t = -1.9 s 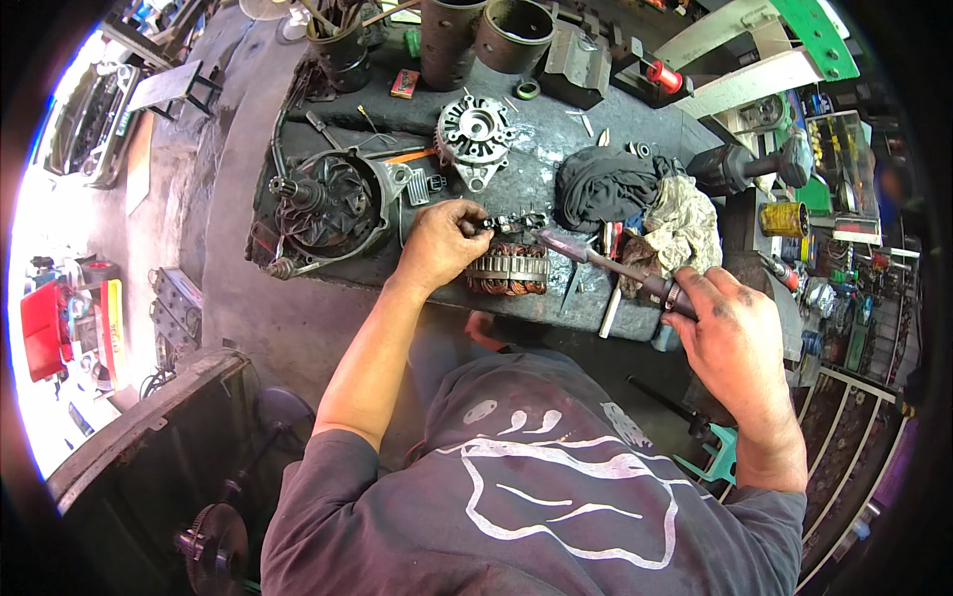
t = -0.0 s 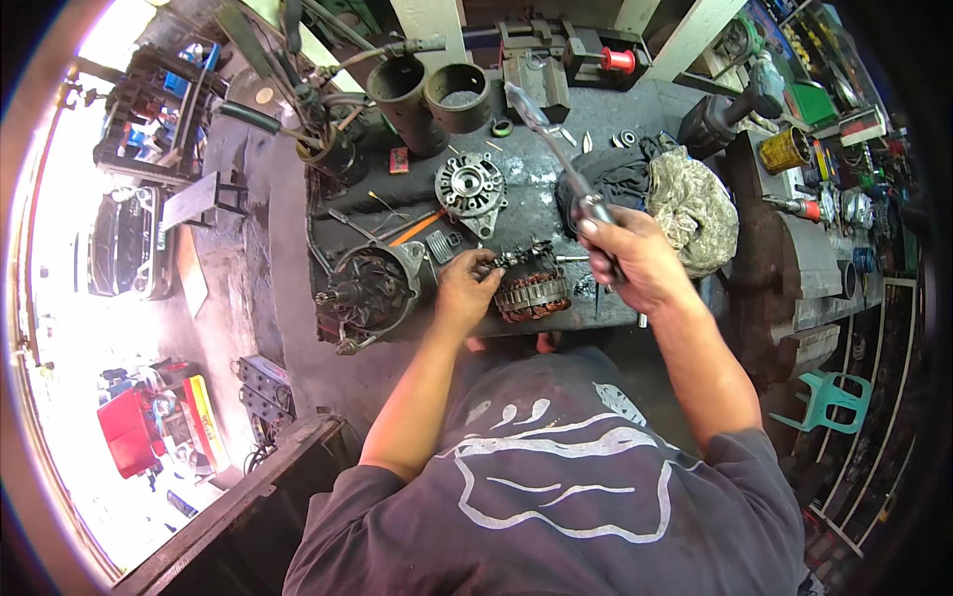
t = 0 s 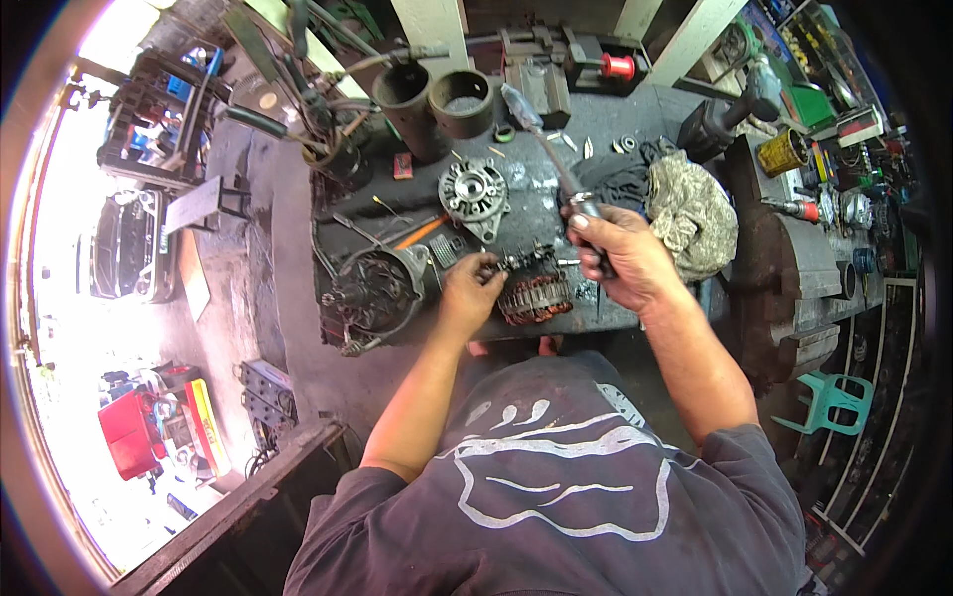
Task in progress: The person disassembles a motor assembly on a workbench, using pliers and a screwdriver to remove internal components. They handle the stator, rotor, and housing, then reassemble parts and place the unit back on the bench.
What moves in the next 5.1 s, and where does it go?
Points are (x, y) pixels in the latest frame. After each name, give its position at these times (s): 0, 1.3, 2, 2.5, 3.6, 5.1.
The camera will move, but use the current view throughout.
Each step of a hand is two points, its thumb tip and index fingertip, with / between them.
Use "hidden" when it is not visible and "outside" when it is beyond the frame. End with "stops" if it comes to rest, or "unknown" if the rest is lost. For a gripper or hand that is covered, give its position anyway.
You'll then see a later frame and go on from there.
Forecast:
large soldering iron: (561, 170) (455, 131) stops
left hand: (500, 276)/(491, 263) (479, 329)/(466, 293) (369, 142)/(342, 91) (315, 54)/(319, 49) (686, 200)/(711, 171) (758, 467)/(755, 464)
right hand: (578, 221)/(568, 221) (660, 294)/(670, 272) (647, 332)/(653, 303) (626, 442)/(639, 434) (608, 485)/(607, 487) outside

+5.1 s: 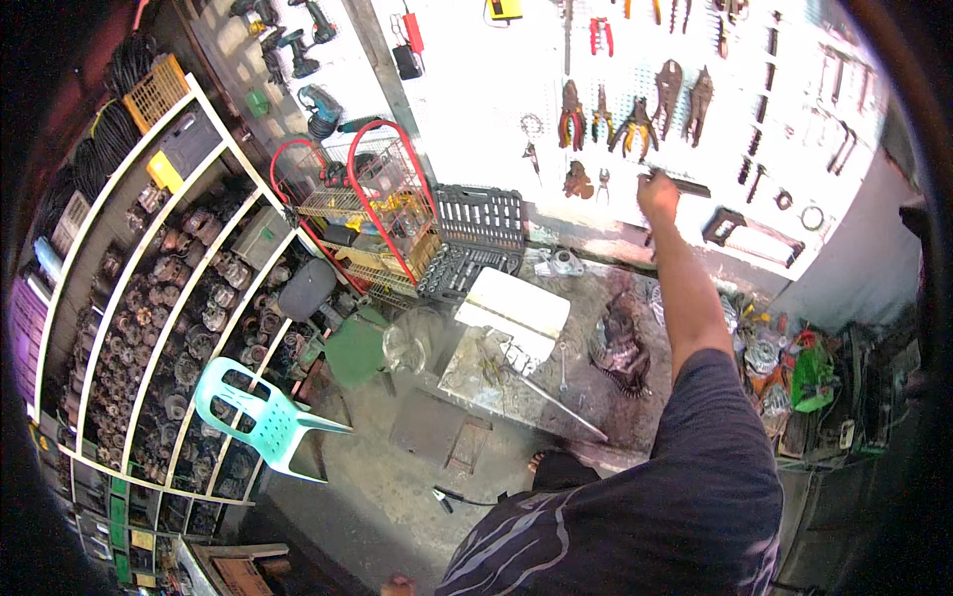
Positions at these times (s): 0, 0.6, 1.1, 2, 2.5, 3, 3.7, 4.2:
yellow-handled pliers: (636, 127) (639, 130) (433, 518) hidden hidden hidden hidden hidden
left hand: (398, 561)/(401, 561) (466, 580)/(468, 584) outside outside unknown
right hand: (637, 179)/(653, 180) (638, 149)/(654, 149) (439, 501)/(435, 506) unknown

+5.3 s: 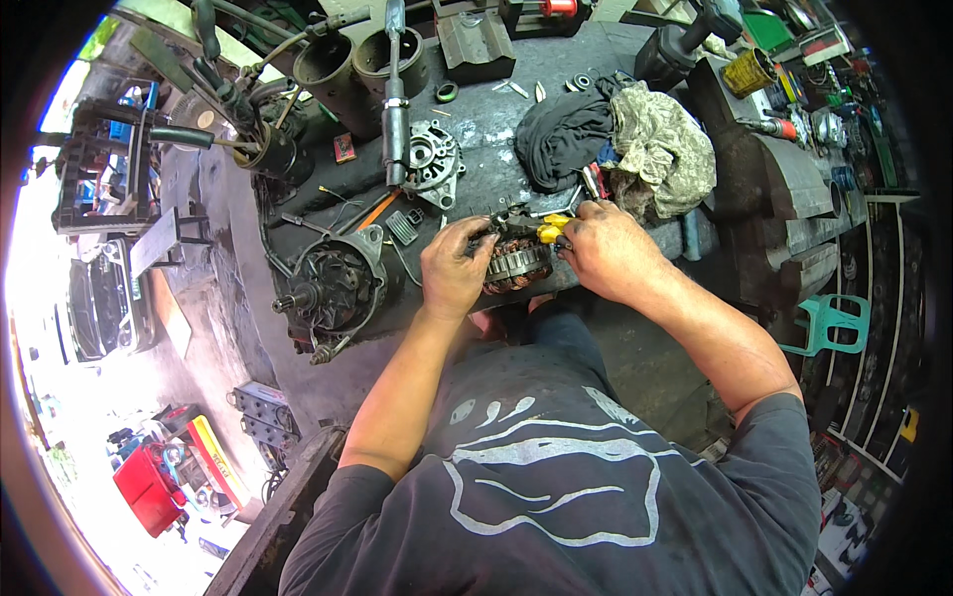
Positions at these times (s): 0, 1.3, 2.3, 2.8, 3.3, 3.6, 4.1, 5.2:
right hand: (568, 254)/(581, 241) (563, 253)/(574, 241) (551, 255)/(562, 241) (546, 253)/(558, 242) (568, 233)/(568, 225) (570, 226)/(567, 219) (553, 243)/(562, 229) (565, 262)/(567, 245)

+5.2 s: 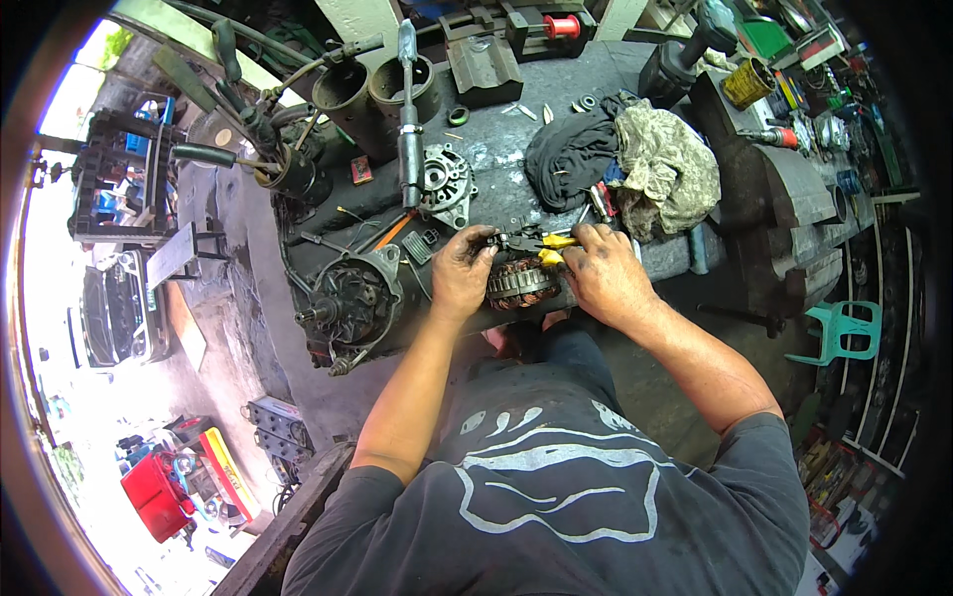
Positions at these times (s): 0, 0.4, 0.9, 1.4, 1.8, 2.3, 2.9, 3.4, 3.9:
yellow-handled pliers: (546, 247) (547, 250) (615, 199) (611, 181) (619, 184) stops
copper-wound stator with rectifier: (520, 276) (520, 275) (522, 273) (520, 273) (518, 273) (515, 276) (500, 279) stops
left hand: (492, 248)/(491, 230) (491, 249)/(490, 230) (489, 254)/(487, 234) (484, 254)/(483, 235) (480, 262)/(461, 235) (494, 305)/(481, 277) (491, 316)/(459, 270) (477, 310)/(458, 275) (470, 329)/(444, 293)
right hand: (573, 278)/(574, 262) (568, 286)/(569, 262) (613, 220)/(628, 211) (618, 202)/(627, 183) (557, 276)/(576, 246) (531, 313)/(543, 251) (532, 306)/(530, 244) (537, 306)/(535, 248) (558, 313)/(553, 259)

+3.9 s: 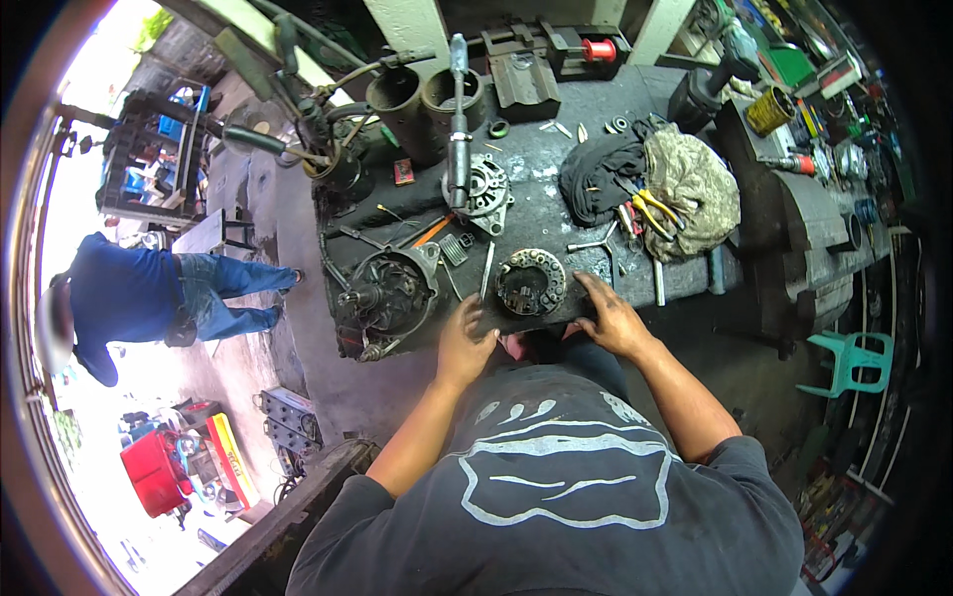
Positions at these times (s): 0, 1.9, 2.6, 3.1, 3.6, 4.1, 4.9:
copper-wound stator with rectifier: (532, 283) (530, 285) (527, 276) (529, 282) (572, 267) (647, 230) (524, 208)
silver slotted alternator end cover: (479, 188) (446, 410) (460, 425) (470, 421) (484, 354) (539, 288) (542, 291)
left hand: (495, 332)/(474, 296) (467, 436)/(450, 433) (490, 440)/(474, 438) (501, 426)/(487, 423) (505, 378)/(496, 366) (536, 327)/(536, 306) (516, 461)/(482, 457)
right hand: (581, 322)/(579, 271) (554, 258)/(552, 250) (527, 230)/(547, 242) (538, 235)/(539, 252) (587, 213)/(561, 224) (655, 187)/(625, 185) (538, 158)/(508, 178)

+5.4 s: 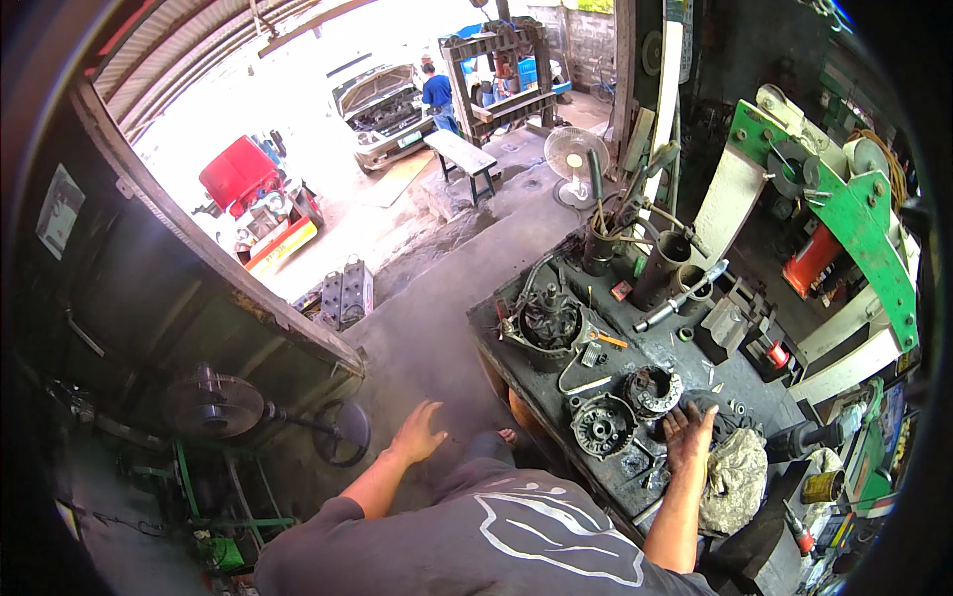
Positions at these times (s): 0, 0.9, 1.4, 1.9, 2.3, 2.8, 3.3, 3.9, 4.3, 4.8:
silver slotted alternator end cover: (603, 426) (603, 426) (602, 427) (602, 426) (597, 423) (596, 419) (594, 417) (589, 406) stops
alternator housing with dark rotor: (548, 320) (555, 325) (559, 331) stops
left hand: (443, 433)/(437, 402) (511, 316)/(523, 299) (508, 332)/(532, 312) (500, 325)/(518, 309) (486, 322)/(498, 307) (471, 317)/(483, 303) (471, 316)/(480, 304) (478, 315)/(489, 302) stops
right hand: (718, 407)/(686, 402) (713, 480)/(719, 483) (617, 430)/(626, 424) (608, 429)/(616, 423) (598, 411)/(602, 406) (603, 403)/(608, 399) (599, 400)/(603, 397) (586, 396)/(589, 393) stops

